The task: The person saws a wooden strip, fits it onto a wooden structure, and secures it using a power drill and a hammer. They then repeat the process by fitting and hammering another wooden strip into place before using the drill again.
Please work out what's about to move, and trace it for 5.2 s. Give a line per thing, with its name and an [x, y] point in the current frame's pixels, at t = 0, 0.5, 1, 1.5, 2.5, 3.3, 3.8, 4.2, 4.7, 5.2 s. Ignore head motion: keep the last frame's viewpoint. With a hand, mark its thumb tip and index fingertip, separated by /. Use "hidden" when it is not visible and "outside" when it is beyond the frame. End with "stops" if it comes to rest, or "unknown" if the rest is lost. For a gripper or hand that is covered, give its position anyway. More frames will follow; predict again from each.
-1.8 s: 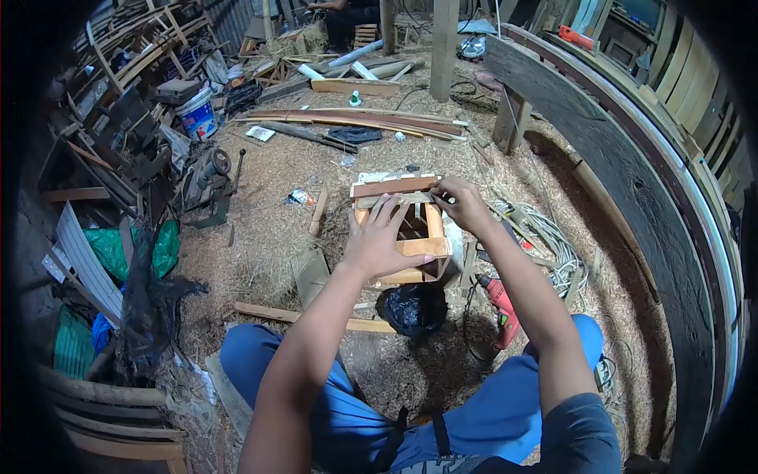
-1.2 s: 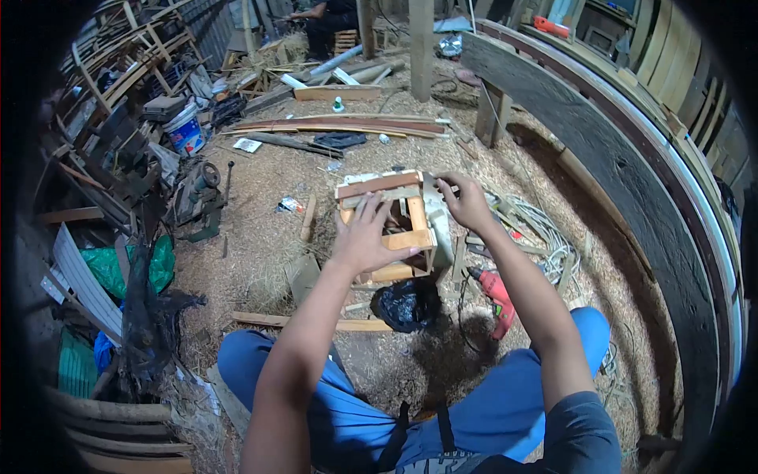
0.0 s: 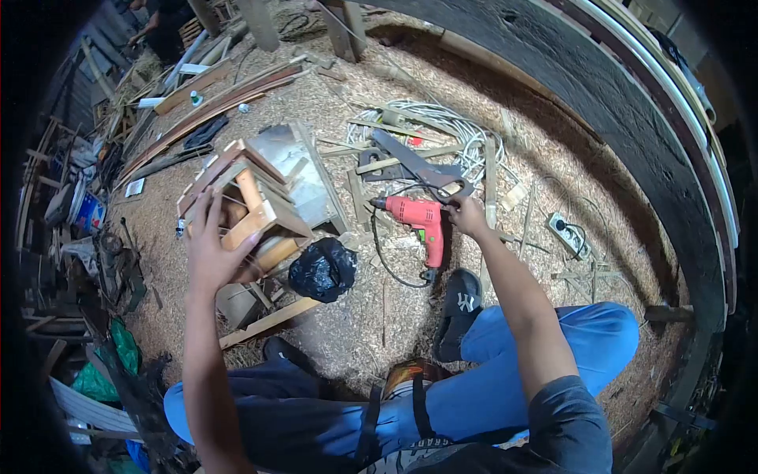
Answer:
hammer: [434, 191] [434, 191] [442, 196] [407, 170] [236, 143] [206, 134] [206, 126] [218, 128] [213, 122] [214, 119]
right hand: [449, 205]/[449, 201] [445, 219]/[442, 213] [441, 198]/[441, 189] [406, 175]/[406, 162] [258, 142]/[228, 133] [235, 133]/[195, 126] [228, 134]/[198, 118] [248, 137]/[204, 127] [243, 135]/[204, 119] [237, 133]/[206, 115]

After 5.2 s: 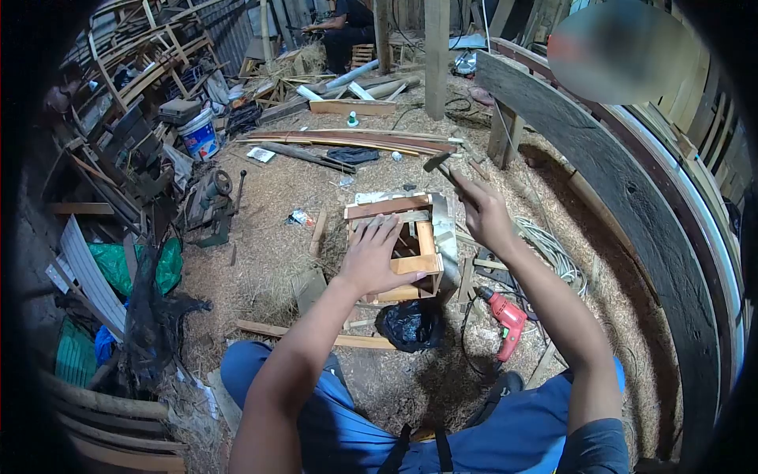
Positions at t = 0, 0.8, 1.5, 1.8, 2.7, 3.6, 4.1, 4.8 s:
hammer: [452, 178] [446, 195] [445, 213] [456, 174] [446, 197] [444, 218] [471, 238] [477, 323]
left hand: [418, 273]/[397, 215] [419, 274]/[399, 216] [419, 275]/[399, 215] [419, 274]/[399, 216] [419, 274]/[398, 217] [351, 220]/[346, 219] stops
right hand: [461, 198]/[447, 170] [462, 211]/[439, 188] [465, 216]/[442, 192] [464, 194]/[451, 165] [461, 215]/[438, 192] [455, 225]/[438, 205] [462, 221]/[461, 206] [473, 296]/[476, 294]

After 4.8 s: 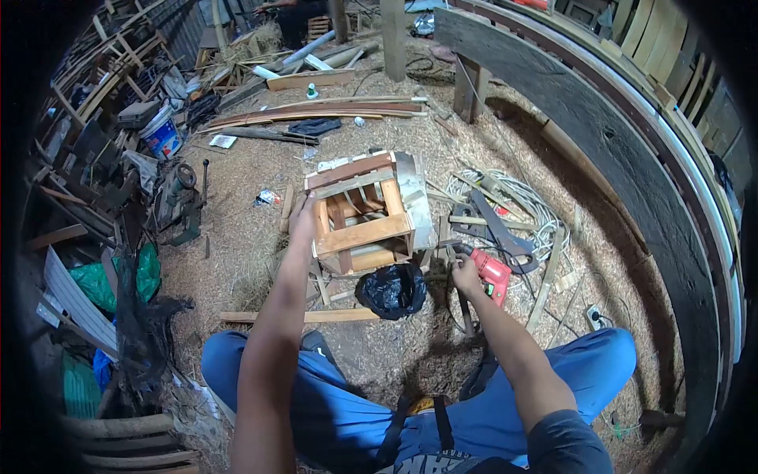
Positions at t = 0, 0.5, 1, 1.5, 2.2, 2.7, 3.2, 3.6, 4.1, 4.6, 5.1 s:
hammer: [459, 282] [458, 280] [456, 277] [436, 230] [418, 266] stops
red power drill: [493, 271] [493, 271] [493, 271] [493, 271] [493, 271] [490, 271] [491, 272] [485, 263] [491, 245] [426, 121] [282, 139]
left hand: [311, 190]/[310, 189] [311, 190]/[321, 190] [312, 190]/[322, 186] [313, 190]/[323, 187] [312, 189]/[319, 186] [310, 189]/[321, 193] [310, 189]/[324, 193] [311, 191]/[325, 196] [311, 192]/[323, 195] [306, 191]/[327, 188] [314, 193]/[331, 190]
right hand: [452, 254]/[455, 252] [451, 267]/[455, 265] [452, 256]/[454, 251] [427, 212]/[430, 206] [428, 208]/[432, 200] [494, 256]/[507, 252] [485, 276]/[511, 256] [479, 261]/[497, 256] [491, 241]/[499, 234] [453, 128]/[454, 103] [327, 143]/[323, 106]

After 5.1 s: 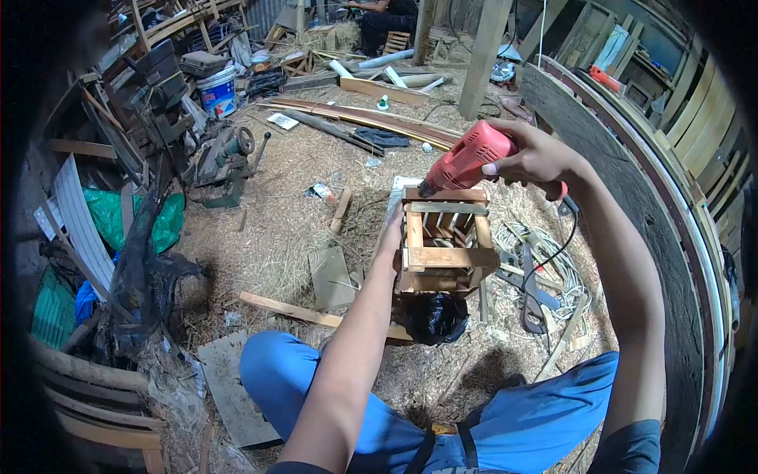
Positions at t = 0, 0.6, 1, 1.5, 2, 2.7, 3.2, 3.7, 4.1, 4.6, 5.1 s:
red power drill: [480, 154] [456, 155] [440, 144] [437, 145] [431, 147] [434, 148] [434, 150] stops
right hand: [486, 170]/[476, 133] [468, 170]/[454, 142] [444, 158]/[438, 137] [426, 146]/[427, 132] [409, 152]/[425, 139] [417, 150]/[424, 136] [418, 151]/[424, 136] [421, 152]/[425, 136] [418, 156]/[424, 140] [418, 158]/[427, 142] [424, 148]/[433, 136]

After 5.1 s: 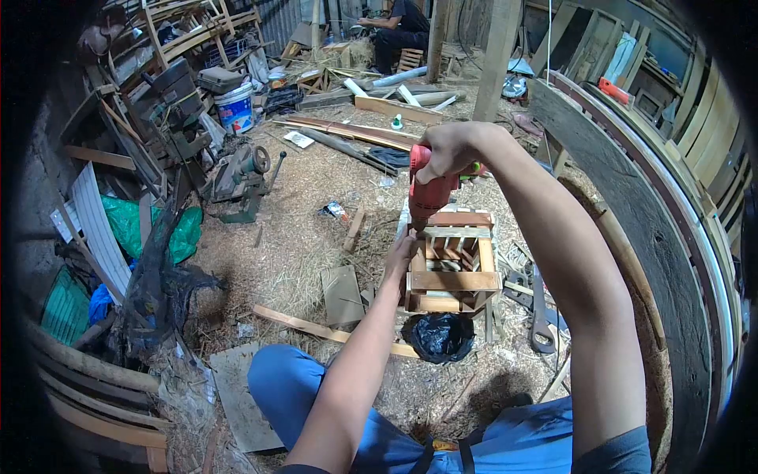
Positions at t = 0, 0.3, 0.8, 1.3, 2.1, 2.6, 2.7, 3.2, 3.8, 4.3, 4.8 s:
red power drill: [431, 186] [433, 184] [440, 180] [516, 188] [540, 300] [520, 332] [515, 338] [505, 342] stops
left hand: [412, 232]/[409, 226] [411, 231]/[407, 224] [415, 230]/[410, 222] [415, 231]/[409, 225] [412, 226]/[417, 231] [404, 228]/[408, 233] [418, 228]/[424, 235] [407, 226]/[418, 227] [407, 227]/[415, 228] [415, 228]/[422, 228] [407, 227]/[413, 230]
right hand: [424, 177]/[434, 163] [421, 180]/[434, 165] [436, 171]/[442, 153] [519, 170]/[512, 168] [562, 298]/[549, 293] [540, 328]/[529, 323] [533, 334]/[522, 330] [525, 336]/[513, 338] [525, 337]/[530, 344] [459, 345]/[460, 344] [445, 336]/[446, 332]

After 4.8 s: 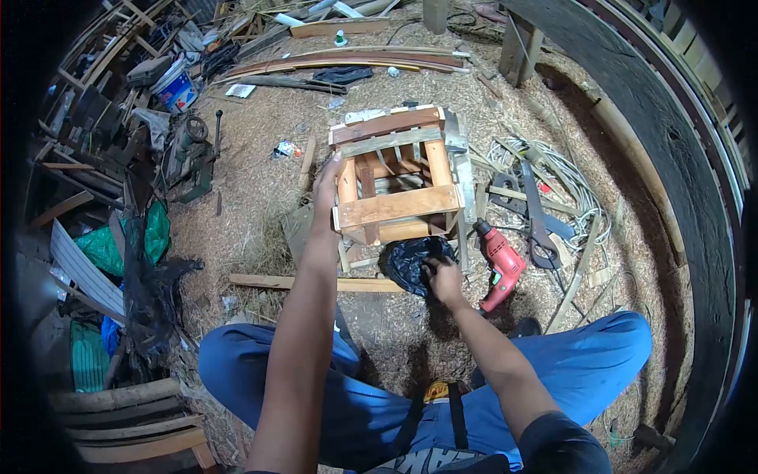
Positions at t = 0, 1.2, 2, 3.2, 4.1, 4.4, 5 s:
right hand: [425, 264]/[426, 258] [430, 256]/[430, 257] [383, 138]/[389, 136] [340, 143]/[346, 135] [342, 154]/[342, 146] [342, 157]/[342, 147] [345, 118]/[338, 106]

